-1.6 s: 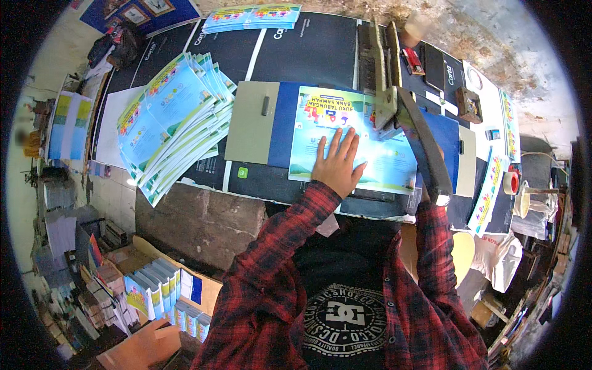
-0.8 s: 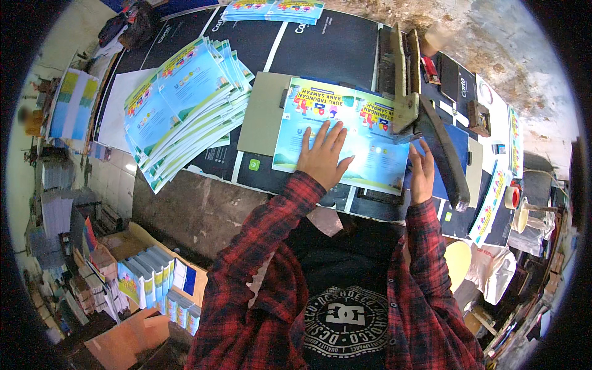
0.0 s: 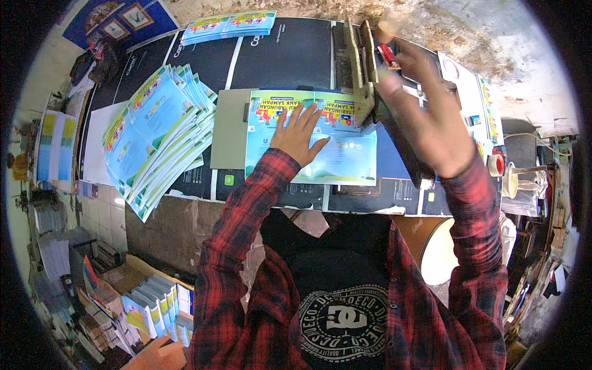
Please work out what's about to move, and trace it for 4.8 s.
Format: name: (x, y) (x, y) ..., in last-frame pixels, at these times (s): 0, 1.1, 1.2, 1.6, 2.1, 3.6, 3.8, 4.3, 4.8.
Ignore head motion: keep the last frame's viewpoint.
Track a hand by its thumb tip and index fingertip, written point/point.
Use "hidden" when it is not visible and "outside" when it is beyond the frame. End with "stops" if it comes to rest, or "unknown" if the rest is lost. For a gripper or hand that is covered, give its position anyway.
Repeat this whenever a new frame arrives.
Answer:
blue printed booklet: (312, 136) (322, 167) (292, 176) (94, 85) (153, 123) stops
blue printed booklet: (475, 176) (475, 176) (475, 176) (475, 176) hidden (459, 174) (458, 173) (459, 171) (426, 216)
left hand: (325, 140)/(318, 111) (272, 194)/(291, 181) (205, 191)/(216, 178) (75, 156)/(72, 146) (191, 154)/(196, 142) outside outside/(404, 344) (390, 263)/(395, 239) (405, 237)/(403, 216)
right hand: (390, 87)/(406, 53) (473, 144)/(468, 120) (481, 157)/(474, 134) (470, 170)/(463, 148) (450, 177)/(450, 164) (461, 168)/(478, 183) (460, 169)/(479, 184) (471, 168)/(476, 177) (449, 205)/(452, 203)

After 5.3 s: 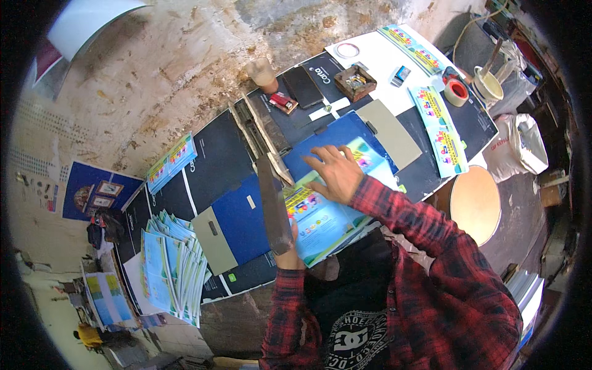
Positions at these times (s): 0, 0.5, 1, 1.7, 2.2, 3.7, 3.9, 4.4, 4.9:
blue printed booklet: (333, 203) (324, 198) (343, 209) (313, 195) (313, 191) (337, 175) (334, 176) stops
left hand: (292, 225)/(289, 219) (265, 228)/(267, 224) (297, 242)/(298, 237) (261, 229)/(261, 223) (247, 226)/(250, 224) (277, 205)/(281, 208) stops
right hand: (313, 185)/(311, 161) (314, 194)/(320, 169) (382, 179)/(397, 179) (347, 165)/(362, 162) (341, 160)/(358, 155) (331, 179)/(338, 151) (327, 180)/(334, 152) (352, 169)/(361, 140) (362, 165)/(366, 145)

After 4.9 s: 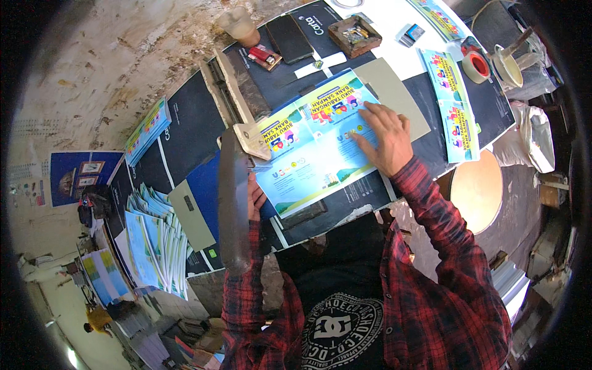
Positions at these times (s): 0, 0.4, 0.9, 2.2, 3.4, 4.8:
blue printed booklet: (317, 144) (321, 145) (321, 146) (314, 150) (312, 143) (292, 159)
heavy-duty lever stapler: (233, 151) (233, 151) (233, 151) (233, 151) (233, 151) (230, 168)
left hand: (250, 175)/(256, 176) (246, 179)/(252, 177) (257, 180)/(259, 178) (292, 183)/(269, 165) (283, 188)/(271, 166) (269, 196)/(255, 176)
right hand: (355, 137)/(362, 113) (322, 149)/(328, 119) (320, 149)/(328, 116) (161, 183)/(159, 108) (351, 119)/(368, 83) (231, 215)/(220, 168)

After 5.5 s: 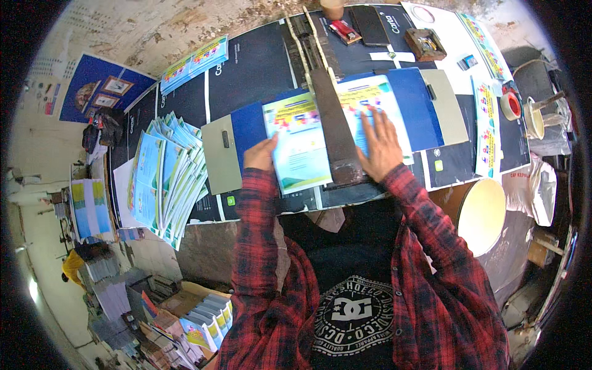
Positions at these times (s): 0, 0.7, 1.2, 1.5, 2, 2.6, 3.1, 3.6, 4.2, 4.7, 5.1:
blue printed booklet: (335, 132) (315, 136) (327, 130) (329, 128) (333, 123) (330, 124) (328, 132) (315, 134) (299, 137) stops
heavy-duty lever stapler: (324, 94) (324, 94) (324, 94) (318, 92) (329, 95) (332, 91) (341, 87) stops
left hand: (274, 136)/(279, 137) (255, 138)/(255, 141) (328, 153)/(306, 131) (330, 151)/(307, 130) (330, 150)/(308, 128) (328, 152)/(305, 130) (316, 153)/(279, 129) (297, 163)/(263, 149) (319, 157)/(294, 134) (328, 151)/(313, 128) (329, 152)/(314, 129)
right hand: (352, 144)/(366, 112) (336, 143)/(347, 109) (361, 134)/(365, 103) (288, 81)/(327, 52) (323, 147)/(339, 94) (332, 148)/(337, 95) (395, 126)/(403, 110) (363, 125)/(376, 104) (340, 132)/(357, 112) (320, 60)/(346, 28) (333, 149)/(343, 96)

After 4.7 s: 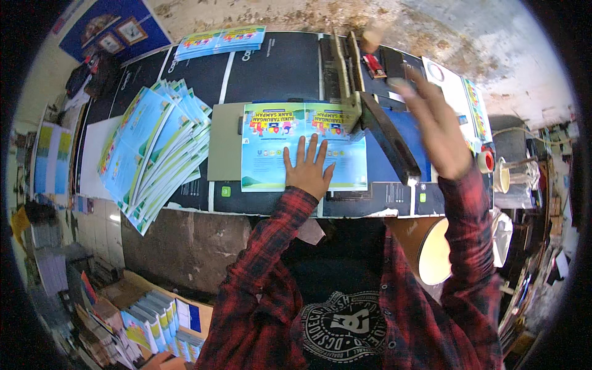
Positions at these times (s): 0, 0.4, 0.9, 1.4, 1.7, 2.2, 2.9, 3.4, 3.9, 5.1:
blue printed booklet: (304, 146) (305, 147) (299, 151) (56, 144) (115, 143) (130, 143) stops
blue printed booklet: (463, 173) (463, 173) (463, 173) (463, 173) (456, 170) (460, 173) (469, 185) (386, 184) (354, 173) (358, 153)
left hand: (332, 166)/(324, 141) (334, 167)/(326, 142) (291, 191)/(310, 164) (47, 204)/(43, 203) (117, 171)/(108, 160) (127, 226)/(113, 212) (432, 229)/(434, 172) (345, 185)/(344, 181) (295, 177)/(293, 172) (284, 142)/(284, 147)
right hand: (403, 91)/(410, 73) (354, 163)/(377, 122) (361, 124)/(361, 104) (463, 172)/(471, 177) (448, 171)/(463, 182) (447, 172)/(472, 181) (458, 203)/(472, 197) (383, 168)/(390, 144) (388, 167)/(409, 155) (370, 139)/(378, 130)

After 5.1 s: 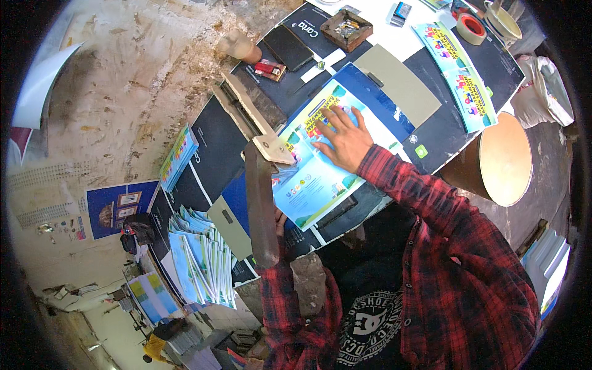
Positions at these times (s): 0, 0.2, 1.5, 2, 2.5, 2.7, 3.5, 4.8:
blue printed booklet: (328, 155) (336, 144) (342, 141) (337, 143) (334, 144) (328, 148) stops
heavy-duty lever stapler: (258, 165) (258, 165) (258, 165) (258, 165) (252, 167) (269, 153) (282, 139) (282, 139)
left hand: (265, 198)/(273, 196) (277, 182)/(284, 181) (290, 175)/(293, 173) (317, 185)/(299, 173) (319, 179)/(299, 168) (321, 179)/(301, 167) (319, 179)/(300, 167) (313, 185)/(294, 171)
right hand: (317, 144)/(321, 124) (328, 131)/(330, 110) (309, 156)/(310, 124) (323, 144)/(320, 114) (236, 221)/(240, 161) (279, 211)/(265, 165) (260, 149)/(274, 146) (361, 123)/(360, 89)

